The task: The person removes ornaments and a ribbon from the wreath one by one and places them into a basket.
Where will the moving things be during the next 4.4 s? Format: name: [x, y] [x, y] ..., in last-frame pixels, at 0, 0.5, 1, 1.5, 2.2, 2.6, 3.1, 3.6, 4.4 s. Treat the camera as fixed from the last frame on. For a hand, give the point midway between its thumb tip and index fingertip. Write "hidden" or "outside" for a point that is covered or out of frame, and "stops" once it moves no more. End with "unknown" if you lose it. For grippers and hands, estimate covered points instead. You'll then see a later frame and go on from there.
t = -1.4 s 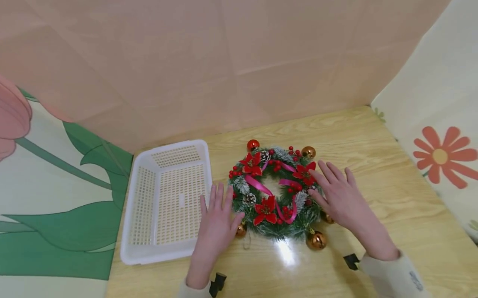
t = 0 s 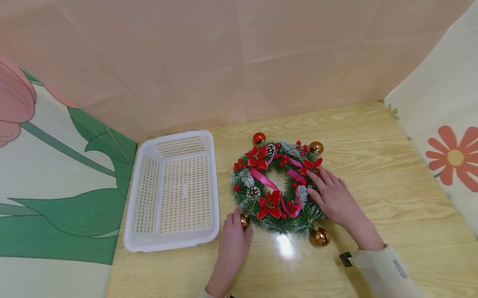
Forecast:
copper ball ornament: [243, 221] [247, 213] [217, 198] [188, 203] [189, 217] [205, 217] stops
left hand: [253, 218] [258, 210] [228, 195] [197, 204] [197, 219] [199, 208] [214, 179] [248, 136] [273, 134]

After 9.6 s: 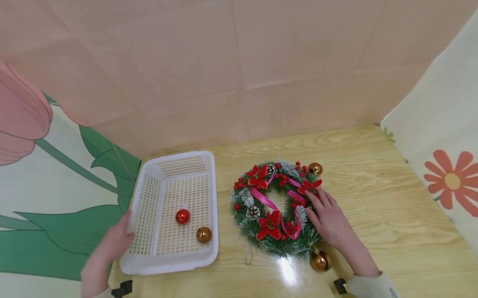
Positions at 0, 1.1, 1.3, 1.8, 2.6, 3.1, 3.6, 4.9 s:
copper ball ornament: hidden [334, 237] [334, 237] [335, 232] [340, 230] [343, 223] [343, 202] [210, 197]
white plastic basket: [173, 214] [185, 211] stops
left hand: [140, 219] [157, 220] stops
right hand: [315, 201] [329, 210] [337, 213] [334, 229] [343, 234] [347, 226] [347, 203] [218, 197]

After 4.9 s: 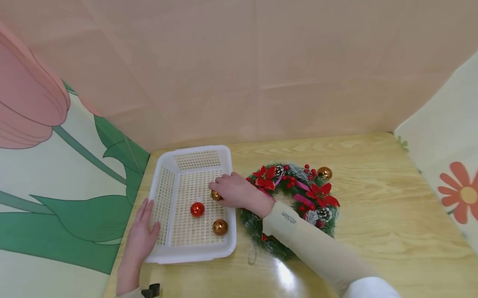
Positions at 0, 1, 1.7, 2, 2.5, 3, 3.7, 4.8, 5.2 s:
copper ball ornament: [326, 268] [326, 268] [326, 268] [326, 268] [326, 268] [326, 268] [328, 263] [337, 220] [305, 193]
right hand: [225, 195] [223, 203] [244, 191] [282, 185] [315, 201] [333, 238] [333, 259] [334, 224] [304, 196]

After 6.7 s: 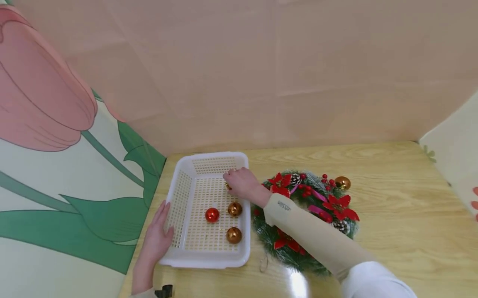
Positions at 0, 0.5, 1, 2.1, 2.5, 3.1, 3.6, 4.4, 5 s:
copper ball ornament: [230, 185] hidden hidden [227, 196] stops
copper ball ornament: [342, 184] [342, 184] [342, 184] [342, 184] [342, 184] [343, 184] [347, 169] [282, 176] [221, 224]
right hand: [237, 186] [240, 189] [242, 192] [335, 163] [357, 182] [352, 187] [352, 171] [285, 179] [230, 221]

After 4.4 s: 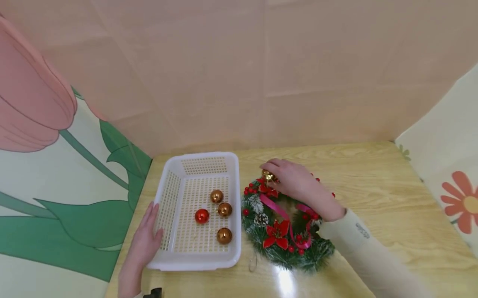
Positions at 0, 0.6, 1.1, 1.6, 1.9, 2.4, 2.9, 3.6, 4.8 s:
copper ball ornament: [270, 175] [210, 223] hidden hidden hidden [204, 234] stops
right hand: [273, 177] [219, 221] [214, 220] [216, 222] [215, 221] [220, 216] [257, 188] [325, 187] [302, 204]

